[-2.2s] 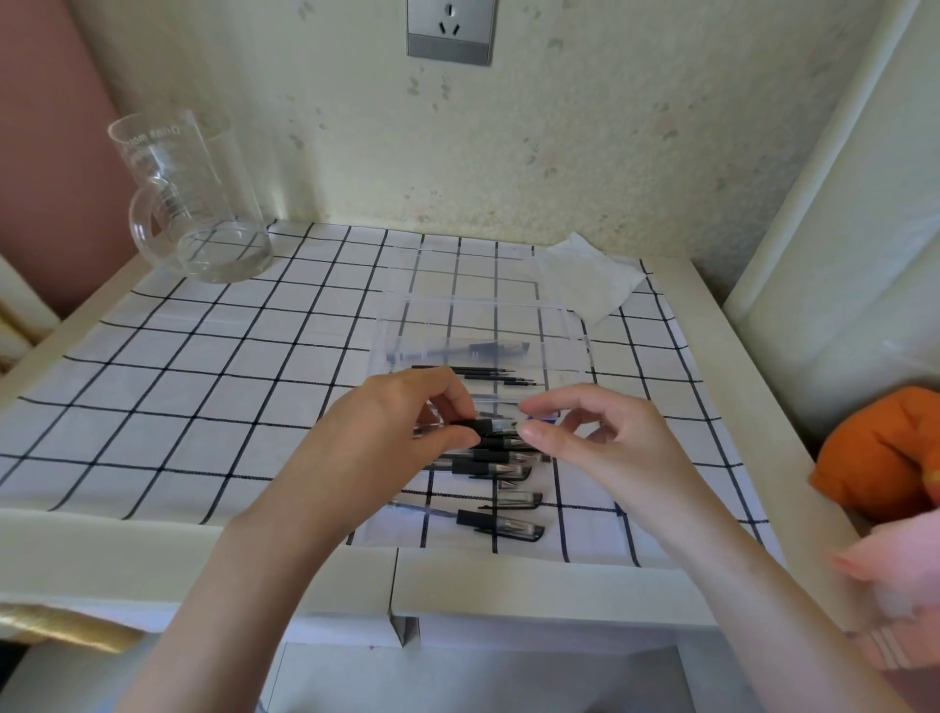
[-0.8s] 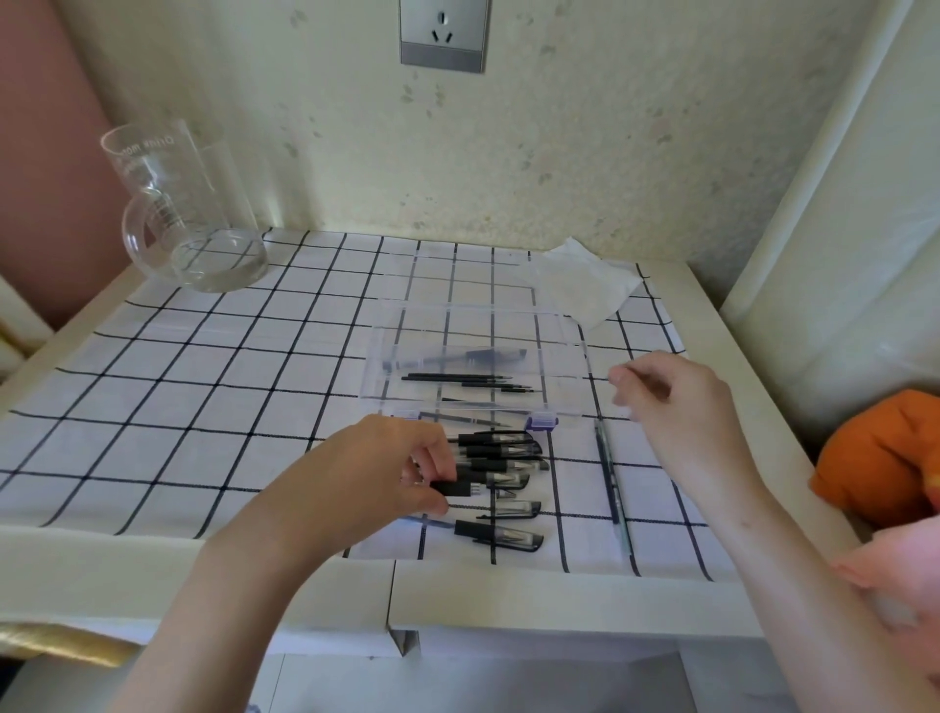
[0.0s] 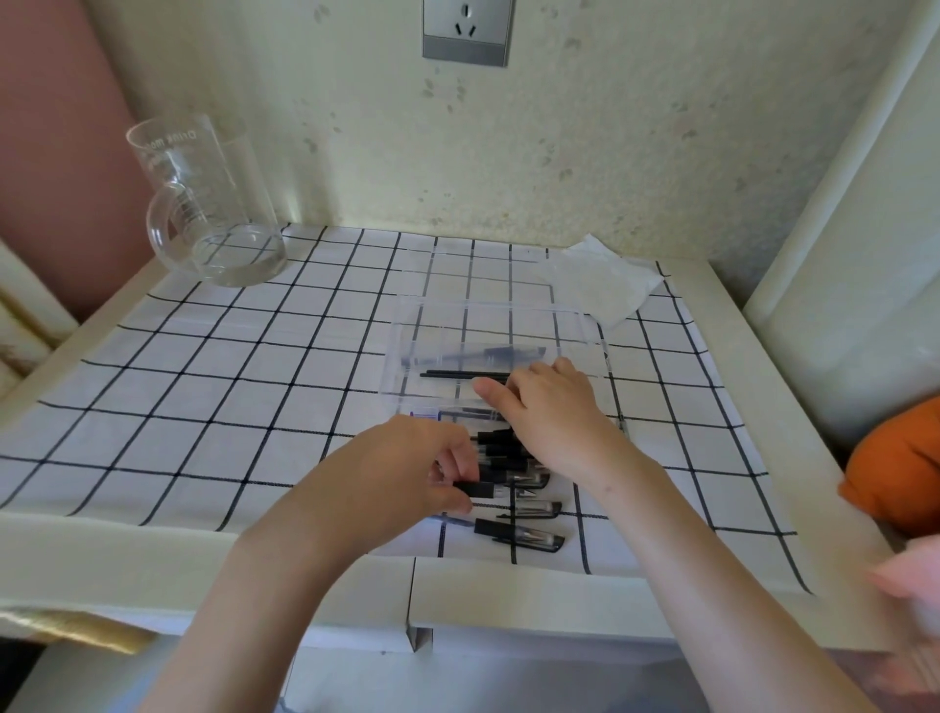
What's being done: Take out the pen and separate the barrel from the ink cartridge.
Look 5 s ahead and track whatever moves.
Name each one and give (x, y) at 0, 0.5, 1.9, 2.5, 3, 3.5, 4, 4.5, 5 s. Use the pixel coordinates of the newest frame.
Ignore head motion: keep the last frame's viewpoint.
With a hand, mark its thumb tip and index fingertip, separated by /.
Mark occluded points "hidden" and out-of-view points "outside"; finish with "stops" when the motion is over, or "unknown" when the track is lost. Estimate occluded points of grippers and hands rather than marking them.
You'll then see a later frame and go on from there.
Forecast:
clear pen barrel with black grip: (466, 488) (466, 485) (465, 478) (462, 476) (433, 393) (447, 399) (461, 411) (459, 426) (463, 430)
clear and black ink cartridge: (497, 397) (495, 405) hidden (507, 388) (543, 345) (552, 343) (517, 382) (500, 416) (510, 421)
left hand: (480, 501)/(481, 483) (478, 499)/(482, 479) (474, 490)/(478, 469) (473, 486)/(477, 467) (453, 407)/(449, 387) (466, 416)/(492, 387) (478, 426)/(493, 406) (476, 443)/(476, 422) (480, 447)/(480, 424)
right hand: (477, 379)/(509, 411) (496, 404)/(498, 400) (518, 371)/(520, 406) (523, 402)/(520, 393) (584, 323)/(573, 336) (594, 305)/(575, 324) (508, 401)/(496, 395) (514, 489)/(517, 484) (509, 485)/(519, 486)

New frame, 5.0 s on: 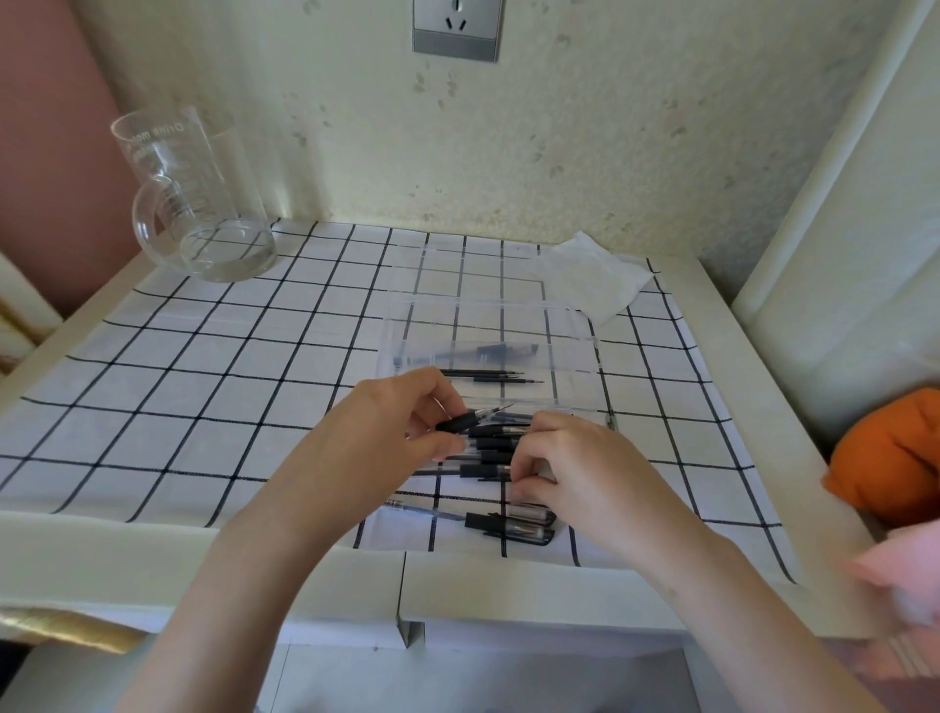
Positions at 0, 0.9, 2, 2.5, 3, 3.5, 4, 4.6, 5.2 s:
clear pen barrel with black grip: (454, 425) (461, 424) (467, 428) (471, 429) (469, 430) (462, 418) (473, 423) (480, 410) (504, 414)
small metal pen tip cone: (515, 484) (541, 401) (506, 422) (516, 423) (508, 421) (508, 409) (519, 421) (529, 408) hidden
clear pen cap with black clip: (530, 515) (530, 515) (530, 515) (530, 515) (530, 515) (530, 515) (523, 489) (566, 399) (540, 412)
left hand: (471, 441)/(470, 419) (477, 443)/(480, 422) (481, 444)/(487, 426) (486, 447)/(491, 428) (483, 448)/(489, 431) (478, 433)/(486, 419) (493, 434)/(507, 416) (497, 424)/(492, 406) (507, 426)/(503, 422)
right hand: (500, 480)/(509, 480) (537, 413)/(532, 398) (504, 413)/(507, 409) (514, 384)/(506, 428) (500, 414)/(503, 416) (509, 475)/(527, 469) (525, 494)/(530, 488) (561, 401)/(554, 396) (547, 413)/(540, 405)

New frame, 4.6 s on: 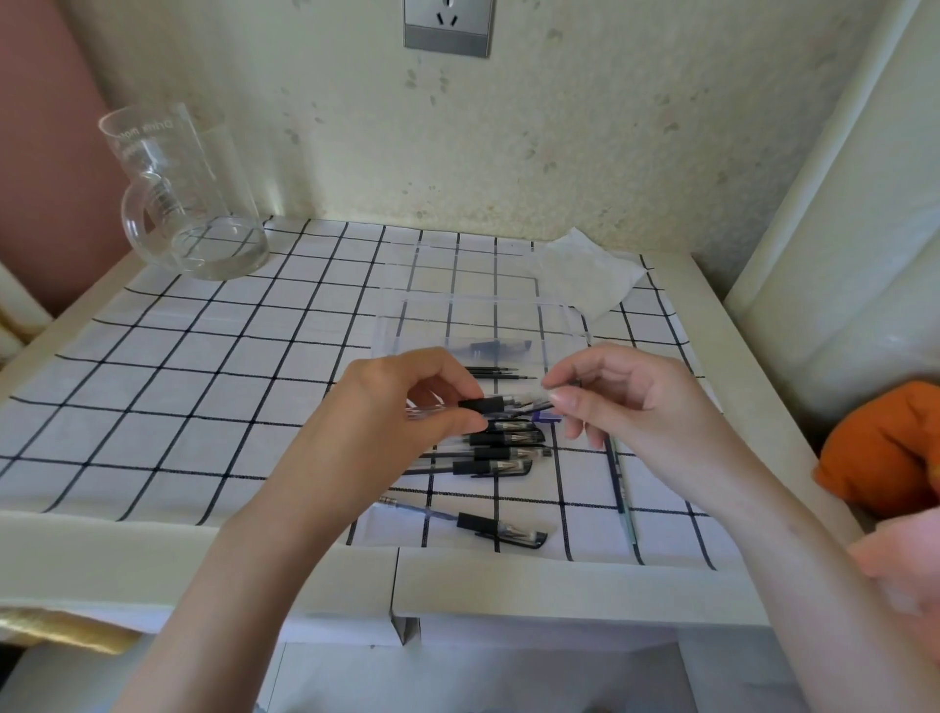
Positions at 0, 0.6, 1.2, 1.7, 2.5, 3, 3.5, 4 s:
clear pen barrel with black grip: (472, 406) (495, 409) (465, 324) (494, 334) (475, 333) stops
clear pen cap with black clip: (555, 393) (529, 406) (509, 323) (522, 334) stops
clear pen barrel with black grip: (458, 519) (458, 519) (458, 519) (458, 519) (471, 478) (479, 452) (483, 444) (472, 425)
clear pen cap with black clip: (521, 537) (521, 537) (521, 537) (521, 537) (509, 539) (518, 453) (533, 440) (514, 502)
left hand: (488, 419)/(484, 402) (499, 422)/(495, 417) (478, 331)/(474, 316) (492, 331)/(492, 323) (502, 533)/(496, 519) (519, 453)/(509, 441) (538, 438)/(542, 429) (491, 432)/(490, 415)
right hand: (553, 396)/(545, 391) (539, 408)/(532, 400) (527, 451)/(533, 458) (518, 466)/(521, 470) (506, 547)/(510, 514) (515, 457)/(513, 461) (540, 444)/(533, 444) (507, 520)/(510, 497)

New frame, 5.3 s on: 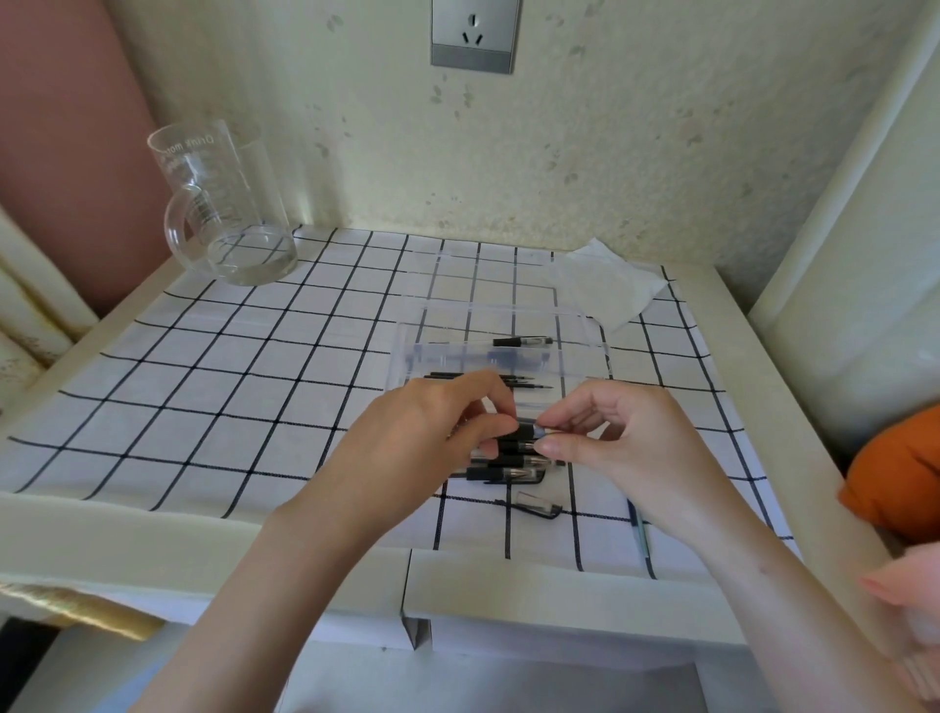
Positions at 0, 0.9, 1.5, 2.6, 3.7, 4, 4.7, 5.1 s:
clear pen barrel with black grip: (511, 431) (512, 431) (474, 405) (464, 440) (463, 494) (462, 496) (465, 495) (466, 486)
small metal pen tip cone: (542, 431) (555, 431) (510, 518) (519, 522) stops
blue ink cartridge: hidden hidden (507, 401) (649, 403) (569, 478) stops
clear and black ink cartridge: (487, 383) (487, 383) (487, 383) (487, 383) (487, 383) (486, 384) (488, 394) (486, 352)
left hand: (516, 420)/(516, 419) (513, 422)/(500, 443) (474, 397)/(460, 407) (481, 447)/(465, 439) (472, 508)/(465, 492) (471, 506)/(466, 491) (473, 504)/(469, 490) (475, 495)/(470, 481)
right hand: (532, 445)/(536, 425) (544, 445)/(548, 428) (498, 522)/(497, 507) (684, 340)/(669, 358) (524, 356)/(517, 384) (540, 366)/(530, 388) (534, 389)/(522, 395) (529, 359)/(527, 354)

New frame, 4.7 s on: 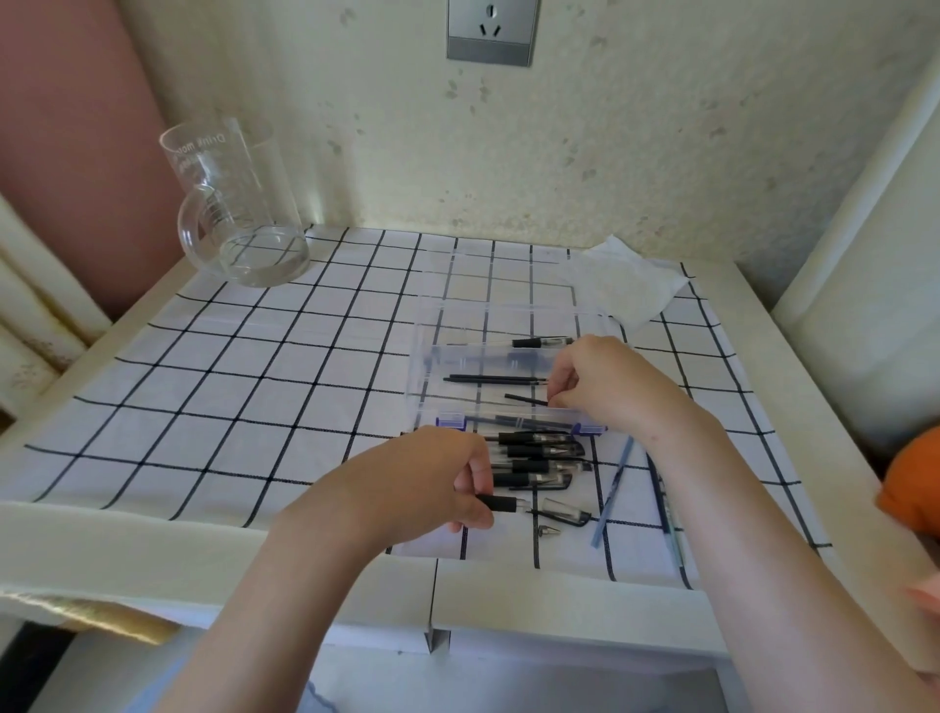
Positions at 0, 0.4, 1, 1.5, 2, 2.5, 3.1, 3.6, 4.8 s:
clear pen barrel with black grip: (492, 503) (494, 494) (486, 397) (490, 413) (489, 415) (487, 420) (500, 414) (496, 405) (524, 427)
small metal pen tip cone: (548, 531) (548, 531) (548, 531) (548, 531) (548, 531) (548, 531) (548, 531) (541, 536) (562, 422)
clear and black ink cartridge: (511, 397) (511, 355) (580, 345) (585, 342) (591, 345) (591, 356) (539, 394) (537, 386) hidden
left hand: (501, 513)/(495, 497) (502, 503)/(497, 488) (498, 411)/(504, 403) (507, 434)/(506, 418) (509, 438)/(508, 421) (503, 443)/(502, 427) (516, 434)/(515, 420) (511, 423)/(510, 410) (540, 438)/(555, 426)
right hand: (556, 392)/(544, 397) (554, 361)/(552, 356) (636, 288)/(621, 305) (644, 285)/(630, 303) (647, 286)/(633, 304) (641, 301)/(629, 322) (548, 484)/(547, 467) (527, 540)/(528, 535) (559, 407)/(553, 433)

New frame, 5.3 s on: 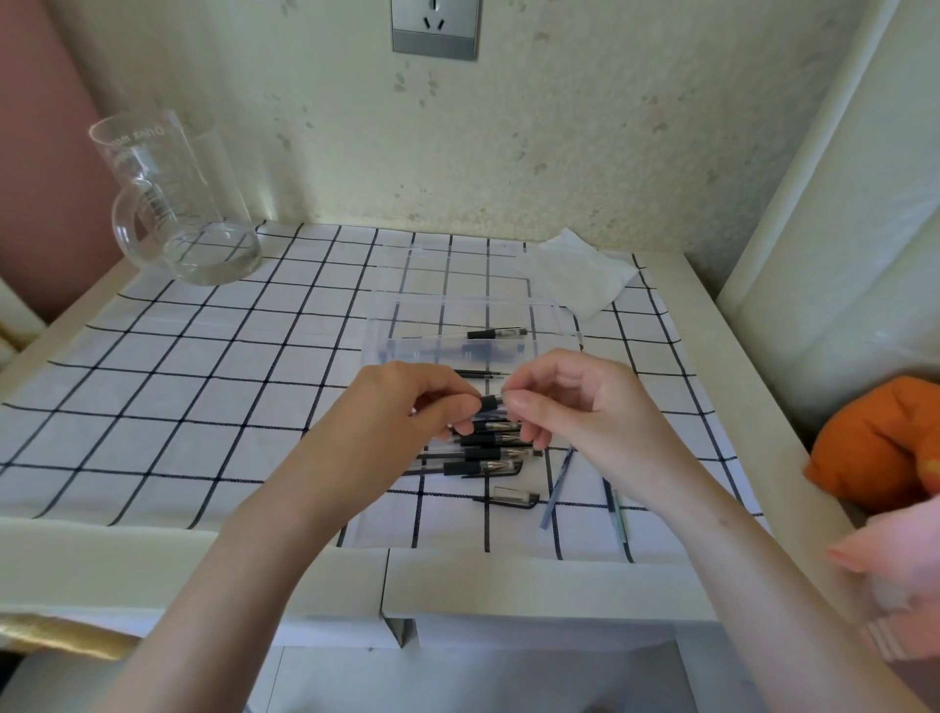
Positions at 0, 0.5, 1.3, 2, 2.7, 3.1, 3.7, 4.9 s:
clear pen barrel with black grip: (483, 404) (481, 410) (489, 403) (454, 415) (458, 420) (464, 407) (476, 405) (471, 315)
clear pen cap with black clip: (514, 497) (514, 497) (514, 497) (514, 497) (523, 444) (541, 386) (519, 396) (507, 315)
small metal pen tip cone: (505, 401) (515, 405) (525, 399) (491, 412) (497, 416) (501, 398) hidden hidden
left hand: (480, 396)/(495, 408) (488, 409)/(501, 403) (498, 406)/(508, 403) (460, 413)/(472, 415) (458, 421)/(470, 420) (464, 408)/(476, 403) (473, 409)/(485, 402) (468, 324)/(477, 312)
right hand: (510, 401)/(502, 399) (508, 380)/(506, 414) (524, 363)/(515, 393) (512, 476)/(522, 460) (526, 444)/(521, 438) (556, 382)/(536, 375) (530, 397)/(511, 389) (530, 423)/(532, 432)

